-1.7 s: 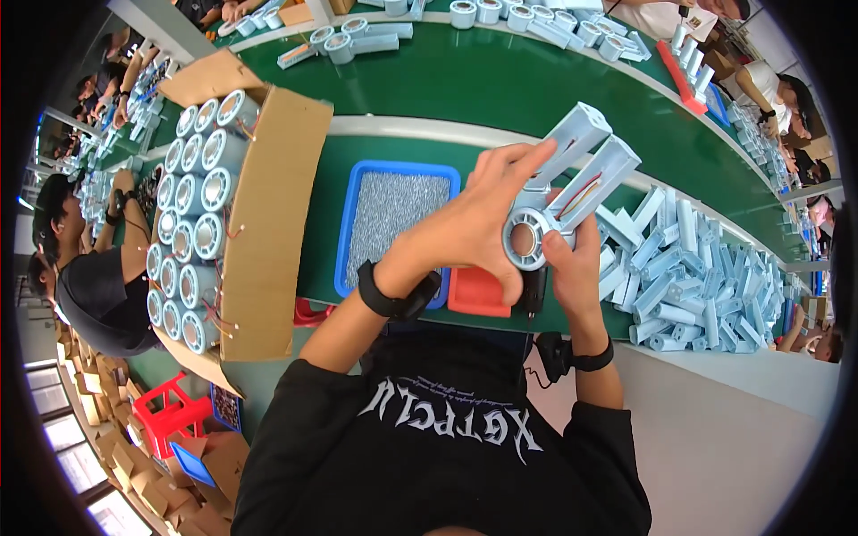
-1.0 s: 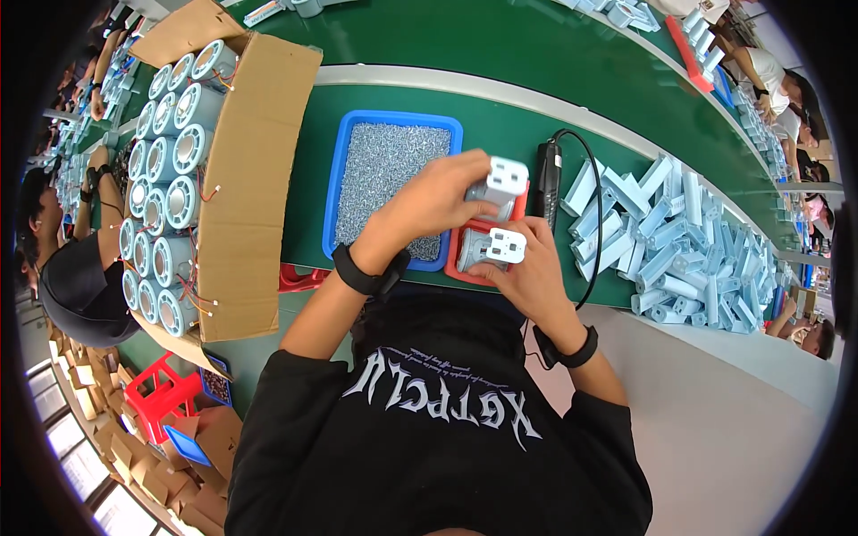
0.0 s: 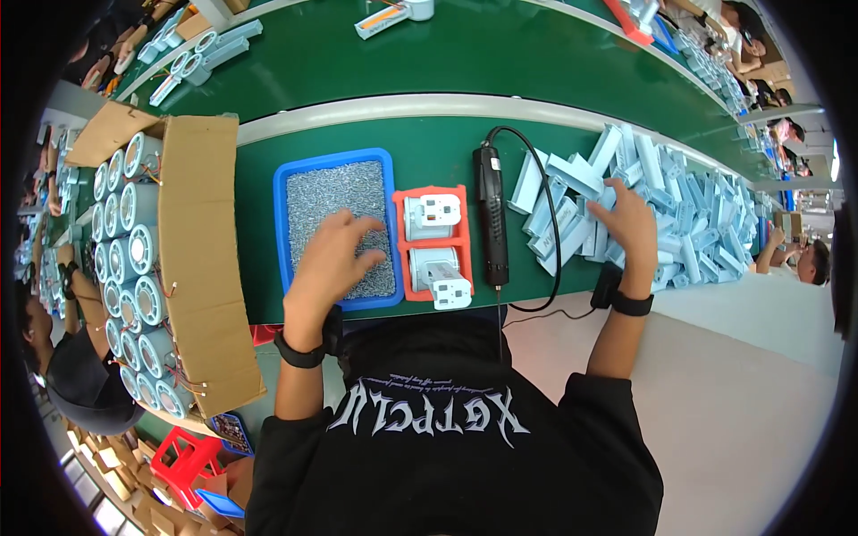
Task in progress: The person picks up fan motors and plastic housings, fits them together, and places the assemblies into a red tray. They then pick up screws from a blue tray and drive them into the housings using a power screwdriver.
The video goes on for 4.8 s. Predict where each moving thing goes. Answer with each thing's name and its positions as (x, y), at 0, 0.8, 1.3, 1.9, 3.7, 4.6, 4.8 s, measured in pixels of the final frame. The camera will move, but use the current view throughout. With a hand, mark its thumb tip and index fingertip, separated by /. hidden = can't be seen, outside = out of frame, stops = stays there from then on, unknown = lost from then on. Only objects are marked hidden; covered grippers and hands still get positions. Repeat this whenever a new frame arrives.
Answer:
black power screwdriver: (491, 214) (491, 214) (491, 214) (481, 191) (684, 328) (575, 302) (582, 303)
left hand: (376, 250)/(375, 226) (368, 239)/(372, 234) (369, 234)/(374, 228) (368, 232)/(369, 223) (370, 251)/(371, 242) (372, 256)/(368, 252) (370, 254)/(367, 250)
right hand: (596, 201)/(614, 180) (593, 223)/(601, 184) (587, 175)/(598, 139) (486, 224)/(503, 188) (798, 408)/(809, 368) (744, 388)/(829, 204) (747, 392)/(827, 211)

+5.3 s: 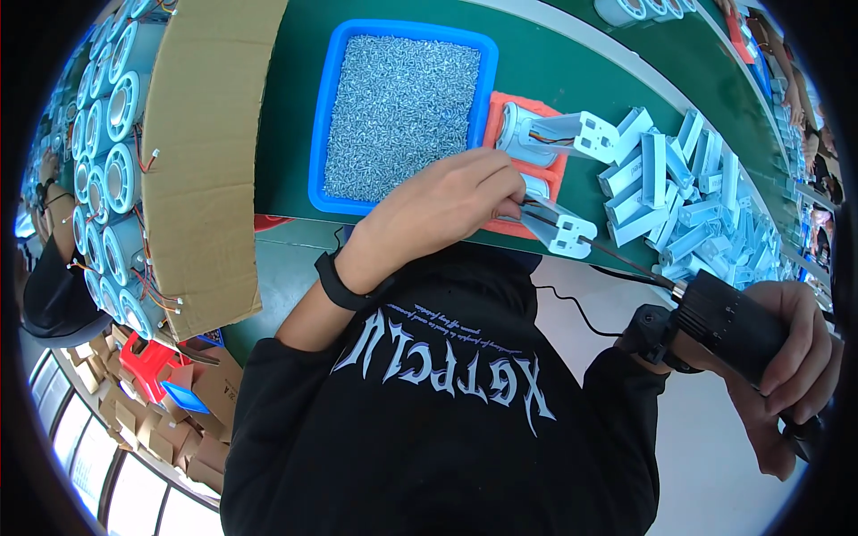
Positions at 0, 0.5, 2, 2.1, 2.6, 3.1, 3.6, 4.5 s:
black power screwdriver: (744, 338) (734, 340) (735, 390) (731, 384) (720, 366) (735, 341) (745, 354) (741, 351)
left hand: (513, 208)/(508, 194) (513, 216)/(515, 201) (481, 182)/(491, 168) (487, 190)/(496, 179) (515, 204)/(523, 192) (511, 209)/(515, 201) (512, 227)/(518, 216) (508, 214)/(528, 212)

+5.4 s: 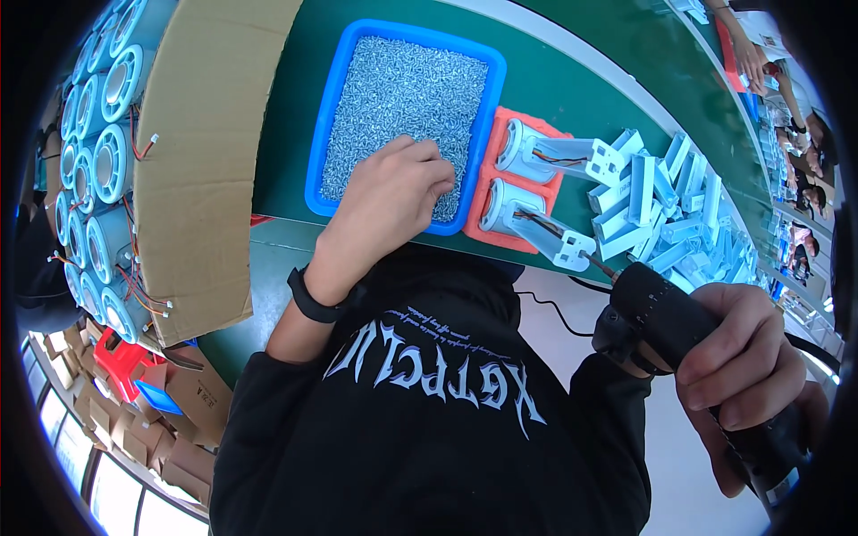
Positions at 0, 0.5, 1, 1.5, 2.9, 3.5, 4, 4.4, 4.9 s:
black power screwdriver: (706, 359) (708, 337) (744, 329) (733, 331) (728, 343) (706, 355) (702, 355) (694, 355) (754, 335)
left hand: (441, 186)/(442, 183) (504, 212)/(508, 204) (504, 212)/(508, 207) (509, 211)/(511, 207) (500, 201)/(504, 190) (443, 184)/(441, 180) (448, 180)/(441, 176) (479, 183)/(486, 179) (504, 196)/(515, 187)
right hand: (713, 439)/(736, 415) (720, 447)/(755, 400) (771, 450)/(818, 387) (767, 446)/(803, 387) (753, 459)/(774, 405) (714, 423)/(732, 411) (709, 446)/(725, 413) (709, 421)/(755, 429) unknown

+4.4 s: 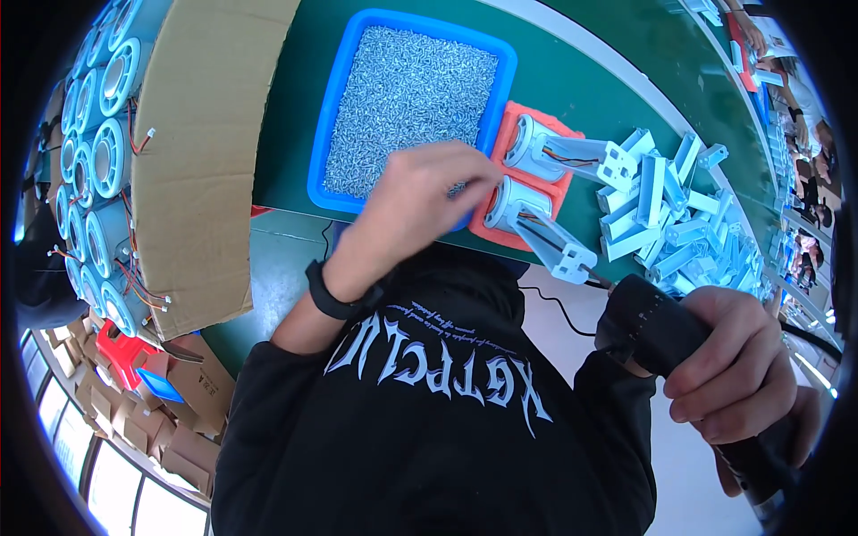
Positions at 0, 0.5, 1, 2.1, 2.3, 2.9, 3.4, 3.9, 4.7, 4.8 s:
light blue fan housing with motor: (564, 154) (564, 154) (575, 165) (565, 157) (564, 161) (576, 155) (576, 155) (582, 169) (570, 167) (571, 163)
black power screwdriver: (700, 368) (759, 349) (789, 335) (802, 283) (803, 289) (794, 315) (781, 296) (781, 263) (786, 294) (785, 293)
left hand: (487, 179)/(494, 175) (512, 193)/(524, 184) (560, 158)/(575, 142) (546, 156)/(559, 148) (544, 159)/(561, 152) (445, 154)/(452, 135) (511, 156)/(521, 148) (538, 161)/(551, 152) (546, 169)/(558, 162) (545, 162)/(558, 151)

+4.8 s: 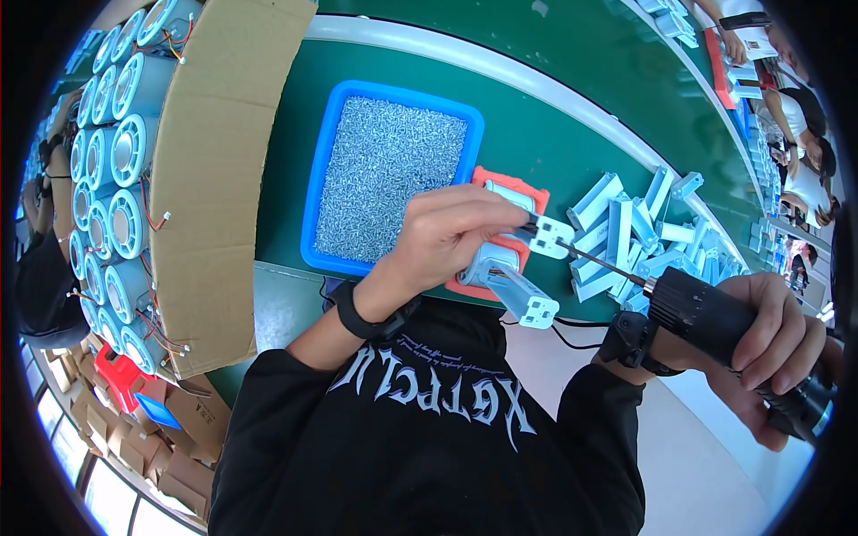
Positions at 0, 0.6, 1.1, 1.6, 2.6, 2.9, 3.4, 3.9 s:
light blue fan housing with motor: (509, 283) (509, 283) (509, 283) (509, 283) (509, 283) (509, 283) (509, 283) (513, 257)
black power screwdriver: (732, 335) (707, 332) (708, 299) (727, 312) (695, 327) (687, 332) (748, 390) (544, 245)
left hand: (504, 226)/(516, 217) (444, 211)/(443, 207) (501, 212)/(503, 199) (497, 218)/(513, 214) (499, 239)/(520, 204) (496, 237)/(518, 205) (496, 237)/(517, 202) (505, 279)/(524, 237)

